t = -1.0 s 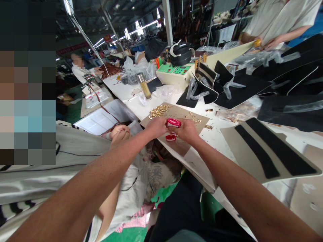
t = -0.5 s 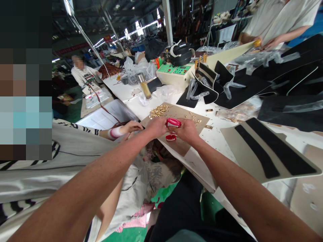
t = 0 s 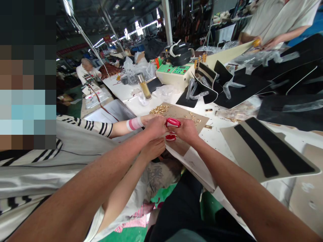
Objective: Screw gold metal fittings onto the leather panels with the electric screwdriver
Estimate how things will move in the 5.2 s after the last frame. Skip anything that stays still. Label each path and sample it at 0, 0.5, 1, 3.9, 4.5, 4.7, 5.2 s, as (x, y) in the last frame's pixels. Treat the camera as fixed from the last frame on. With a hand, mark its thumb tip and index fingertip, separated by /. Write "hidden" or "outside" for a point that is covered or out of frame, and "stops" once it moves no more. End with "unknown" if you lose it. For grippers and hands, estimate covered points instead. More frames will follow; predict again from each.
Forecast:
red glue bottle: (173, 123) (173, 123) (174, 122) (185, 124) (186, 123) (186, 123) (192, 126)
white bottle cap: hidden hidden hidden (167, 177) (177, 210) (177, 210) (182, 211)
left hand: (173, 130)/(172, 127) (173, 131)/(171, 129) (173, 129)/(171, 127) (160, 141)/(162, 141) (141, 135)/(138, 134) (158, 141)/(152, 137) (163, 136)/(162, 134)
right hand: (170, 127)/(170, 125) (170, 128)/(171, 126) (171, 127)/(171, 124) (180, 122)/(182, 122) (181, 122)/(184, 124) (182, 122)/(184, 123) (187, 123)/(190, 124)

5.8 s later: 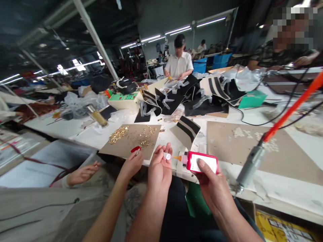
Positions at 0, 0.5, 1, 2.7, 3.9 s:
red glue bottle: (202, 163) (225, 170) (213, 178) (128, 107) (135, 108)
white bottle cap: (167, 157) (193, 155) (190, 160) (126, 103) (133, 105)
left hand: (137, 148)/(136, 145) (193, 144)/(187, 142) (191, 150)/(187, 143) (130, 105)/(129, 107) (137, 107)/(135, 107)
right hand: (201, 160)/(201, 156) (225, 172)/(226, 165) (208, 179)/(209, 170) unknown

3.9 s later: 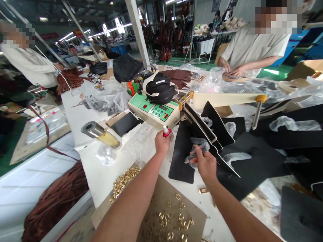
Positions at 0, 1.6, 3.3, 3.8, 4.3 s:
red glue bottle: (167, 134) (175, 128) stops
white bottle cap: (165, 128) (175, 121) stops
black leather panel with wrapped handle: (188, 153) outside outside stops

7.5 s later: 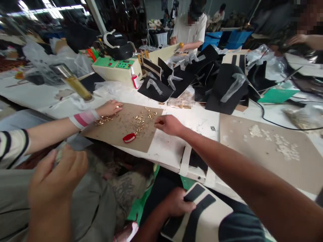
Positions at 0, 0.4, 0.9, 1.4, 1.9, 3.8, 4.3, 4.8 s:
leather panel with black stripes on beige backing: (198, 215) (200, 222) (198, 219) (198, 218) (198, 222) (216, 233) (231, 235) (251, 239)
small gold metal fitting: (155, 123) (197, 148) (192, 153) (192, 153) (192, 155) (192, 152) stops
left hand: (175, 190)/(175, 195) (203, 209)/(202, 215) (198, 207)/(195, 209) (198, 205)/(194, 208) (199, 207)/(196, 210) (245, 213)/(234, 202) unknown
right hand: (157, 126)/(159, 127) (199, 148)/(198, 149) (193, 156)/(191, 155) (194, 154)/(194, 155) (195, 155)/(193, 157) (313, 204)/(317, 197) unknown

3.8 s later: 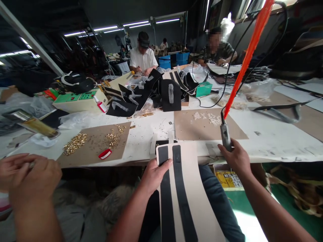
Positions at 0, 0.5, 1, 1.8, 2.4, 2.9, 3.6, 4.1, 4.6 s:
leather panel with black stripes on beige backing: (183, 193) (184, 189) (185, 185) (190, 176) (186, 173) (185, 173) (189, 165) (183, 174) (184, 173)
grey electric screwdriver: (226, 138) (223, 135) (216, 129) (217, 117) (223, 120) (216, 120) (227, 116) (280, 113) (227, 139)

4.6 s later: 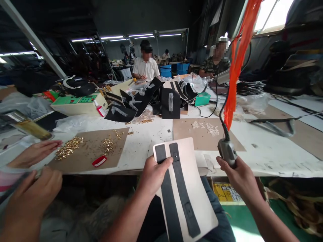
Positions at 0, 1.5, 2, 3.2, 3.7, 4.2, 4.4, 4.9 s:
leather panel with black stripes on beige backing: (183, 188) (179, 181) (180, 189) (188, 190) (186, 195) (189, 196) (188, 193) (192, 196)
grey electric screwdriver: (228, 153) (235, 162) (235, 162) (260, 150) (250, 146) (238, 141) (240, 148) (214, 143)
left hand: (173, 158)/(172, 156) (172, 158)/(173, 155) (166, 156)/(164, 152) (181, 157)/(179, 155) (180, 157)/(180, 156) (181, 161)/(180, 159) (180, 159)/(179, 157) (185, 162)/(185, 161)
right hand: (217, 157)/(224, 164) (182, 162)/(183, 166) (217, 173)/(217, 180) (229, 147)/(229, 151) unknown

